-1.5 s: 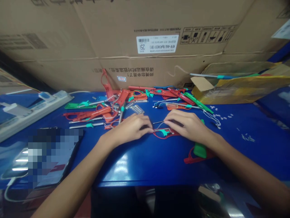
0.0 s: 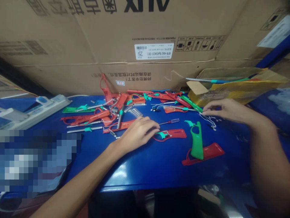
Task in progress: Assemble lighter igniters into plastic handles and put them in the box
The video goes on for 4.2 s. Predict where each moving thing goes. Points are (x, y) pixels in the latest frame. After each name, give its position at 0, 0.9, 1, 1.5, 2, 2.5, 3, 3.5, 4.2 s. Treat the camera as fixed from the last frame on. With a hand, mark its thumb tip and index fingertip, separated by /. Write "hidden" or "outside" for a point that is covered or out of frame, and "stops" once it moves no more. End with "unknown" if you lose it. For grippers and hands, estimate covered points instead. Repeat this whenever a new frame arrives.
clear plastic lighter fuel tank: (135, 113) (135, 113) (135, 113) (135, 113) (137, 112) (138, 112) (138, 115) (143, 112) (155, 124)
small white plastic piece: hidden hidden hidden hidden hidden hidden hidden (209, 102) (162, 124)
left hand: (159, 130)/(159, 130) (158, 130)/(159, 129) (158, 130)/(160, 130) (158, 133)/(160, 130) (141, 118)/(136, 112) (142, 117)/(136, 116) (135, 118)/(137, 117) (144, 115)/(142, 113) (154, 124)/(154, 122)
right hand: (199, 114)/(201, 114) (202, 114)/(218, 123) (201, 111)/(217, 122) (185, 108)/(183, 109) (214, 112)/(213, 112) (210, 116)/(210, 115) (207, 117)/(208, 117) (206, 101)/(208, 105) (163, 123)/(163, 123)

